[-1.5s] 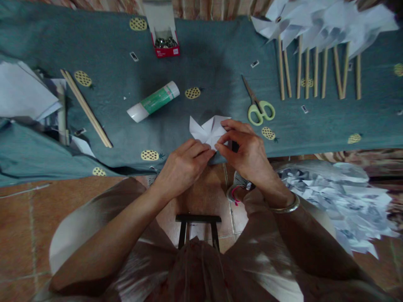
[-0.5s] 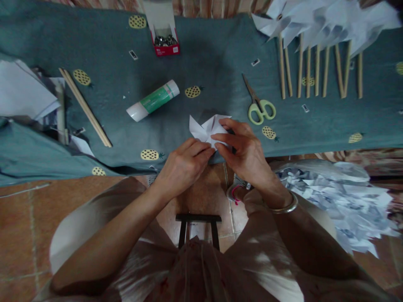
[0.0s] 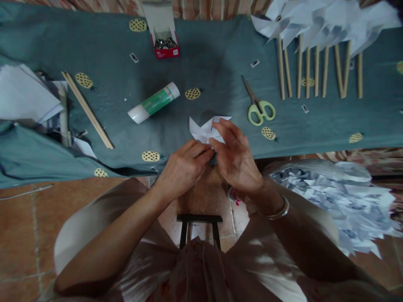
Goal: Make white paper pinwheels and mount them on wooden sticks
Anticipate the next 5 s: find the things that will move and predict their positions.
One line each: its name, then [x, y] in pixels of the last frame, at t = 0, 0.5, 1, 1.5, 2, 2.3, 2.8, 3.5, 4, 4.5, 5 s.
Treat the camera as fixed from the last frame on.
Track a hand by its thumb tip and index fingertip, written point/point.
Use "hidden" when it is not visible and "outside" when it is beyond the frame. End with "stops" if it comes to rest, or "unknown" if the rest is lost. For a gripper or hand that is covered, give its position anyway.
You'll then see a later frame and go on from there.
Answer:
white paper pinwheel: [209, 135] [211, 135] [215, 129] [204, 123] [184, 117] [173, 108] [184, 116] [184, 120] [183, 120] [183, 116] [187, 118]
left hand: [209, 159]/[214, 155] [210, 160]/[216, 152] [198, 141]/[179, 105] [203, 129]/[200, 129] [189, 117]/[185, 119] [178, 110]/[176, 113] [187, 121]/[182, 119] [189, 124]/[188, 121] [187, 124]/[187, 118] [188, 122]/[186, 118] [193, 124]/[189, 119]
right hand: [216, 151]/[204, 145] [229, 141]/[223, 120] [230, 131]/[230, 109] [221, 120]/[225, 93] [206, 116]/[212, 91] [206, 115]/[209, 116] [197, 128]/[202, 127] [194, 130]/[200, 132] [194, 130]/[199, 125] [192, 131]/[196, 123] [196, 127]/[199, 127]

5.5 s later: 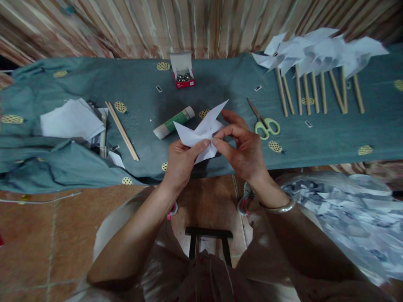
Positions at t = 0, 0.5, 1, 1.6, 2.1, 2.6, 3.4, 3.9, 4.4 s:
white paper pinwheel: [205, 136] [206, 136] [207, 135] [196, 131] [185, 130] [178, 136] [176, 137] [179, 137] [181, 136]
left hand: [211, 141]/[207, 136] [211, 139]/[208, 135] [213, 139]/[208, 134] [200, 133]/[197, 130] [188, 133]/[186, 131] [182, 139]/[183, 139] [180, 139]/[182, 141] [183, 138]/[186, 140] [184, 138]/[187, 139]
right hand: [214, 140]/[216, 142] [213, 141]/[214, 141] [213, 140]/[215, 141] [220, 142]/[218, 137] [221, 130]/[217, 128] [191, 85]/[186, 85] [185, 78]/[179, 81] [186, 76]/[180, 78] [186, 70]/[186, 77]

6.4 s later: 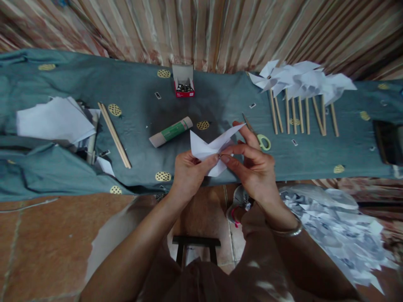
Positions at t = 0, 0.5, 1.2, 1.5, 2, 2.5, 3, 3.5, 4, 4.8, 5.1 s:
left hand: [225, 157]/[217, 153] [222, 157]/[216, 154] [220, 158]/[217, 154] [220, 158]/[216, 153] [218, 157]/[213, 152] [218, 157]/[213, 154] [217, 156]/[213, 151] [217, 156]/[213, 150] stops
right hand: [222, 158]/[221, 158] [221, 156]/[222, 158] [220, 156]/[223, 157] [220, 155]/[220, 157] [216, 155]/[218, 155] [217, 154]/[238, 126] [215, 153]/[233, 127] [215, 152]/[231, 128] [215, 150]/[228, 131] [216, 148]/[225, 134] [216, 149]/[225, 134]

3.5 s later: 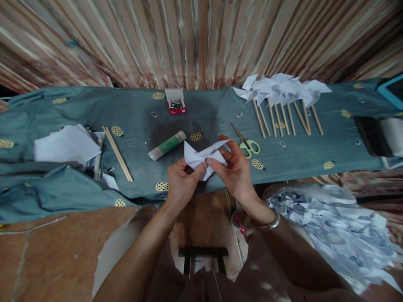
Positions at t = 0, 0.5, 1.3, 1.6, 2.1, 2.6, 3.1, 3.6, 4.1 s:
white paper pinwheel: [205, 159] [205, 159] [205, 158] [205, 158] [205, 159] [201, 157] [206, 153] stops
left hand: [209, 164]/[206, 159] [211, 165]/[206, 159] [210, 162]/[203, 156] [214, 167]/[203, 158] [211, 165]/[202, 158] [207, 162]/[200, 157] [166, 147]/[178, 146] [118, 150]/[113, 140] [116, 150]/[111, 139]
right hand: [206, 161]/[220, 139] [206, 159]/[217, 141] [206, 157]/[215, 144] [207, 159]/[215, 144] [205, 159]/[213, 145] [202, 158]/[210, 146] [208, 153]/[214, 143] [213, 151]/[219, 140] [210, 150]/[217, 140]

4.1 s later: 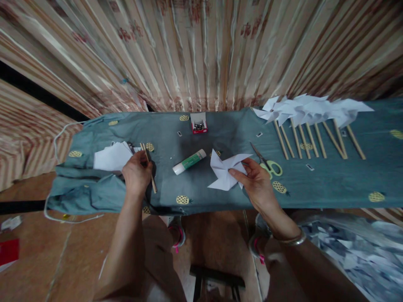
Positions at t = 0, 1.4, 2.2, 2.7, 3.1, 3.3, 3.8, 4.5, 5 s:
white paper pinwheel: [227, 170] [228, 171] [234, 198] [237, 195] [236, 190] [237, 190] [240, 191] [242, 193] [243, 193]
wooden stick: [149, 168] [159, 164] [217, 200] [220, 200] [226, 201] [228, 201] stops
left hand: [149, 163]/[146, 153] [158, 162]/[154, 152] [223, 198]/[222, 203] [228, 195]/[227, 196] [232, 193]/[231, 203] [233, 196]/[231, 204] [232, 198]/[231, 204] [230, 196]/[234, 205] [232, 197]/[235, 203]
right hand: [230, 171]/[236, 161] [231, 171]/[237, 161] [242, 201]/[249, 181] [248, 198]/[252, 176] [251, 193]/[251, 175] [255, 195]/[253, 174] [260, 191]/[250, 180] stops

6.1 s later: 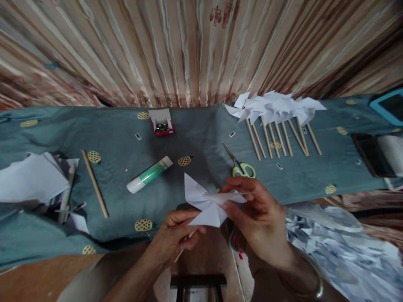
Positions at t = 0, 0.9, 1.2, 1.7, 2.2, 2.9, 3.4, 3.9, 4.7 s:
white paper pinwheel: [212, 202] [192, 203] [189, 206] [192, 201] [195, 201] [196, 202] [195, 201] [195, 202] [218, 176]
wooden stick: [196, 226] [177, 256] [176, 258] [180, 253] [192, 251] [195, 250] [195, 250] [193, 253] [206, 216]
left hand: [205, 224]/[205, 223] [188, 239]/[191, 235] [189, 240]/[187, 237] [192, 233]/[191, 232] [199, 229]/[198, 232] [202, 229]/[201, 231] [203, 228]/[200, 231] [203, 230]/[199, 233] [219, 204]/[213, 201]
right hand: [223, 203]/[228, 186] [191, 207]/[198, 191] [186, 212]/[197, 192] [194, 199]/[199, 188] [198, 201]/[199, 191] [198, 202]/[198, 193] [199, 201]/[197, 194] [198, 202]/[197, 194] [218, 183]/[221, 175]

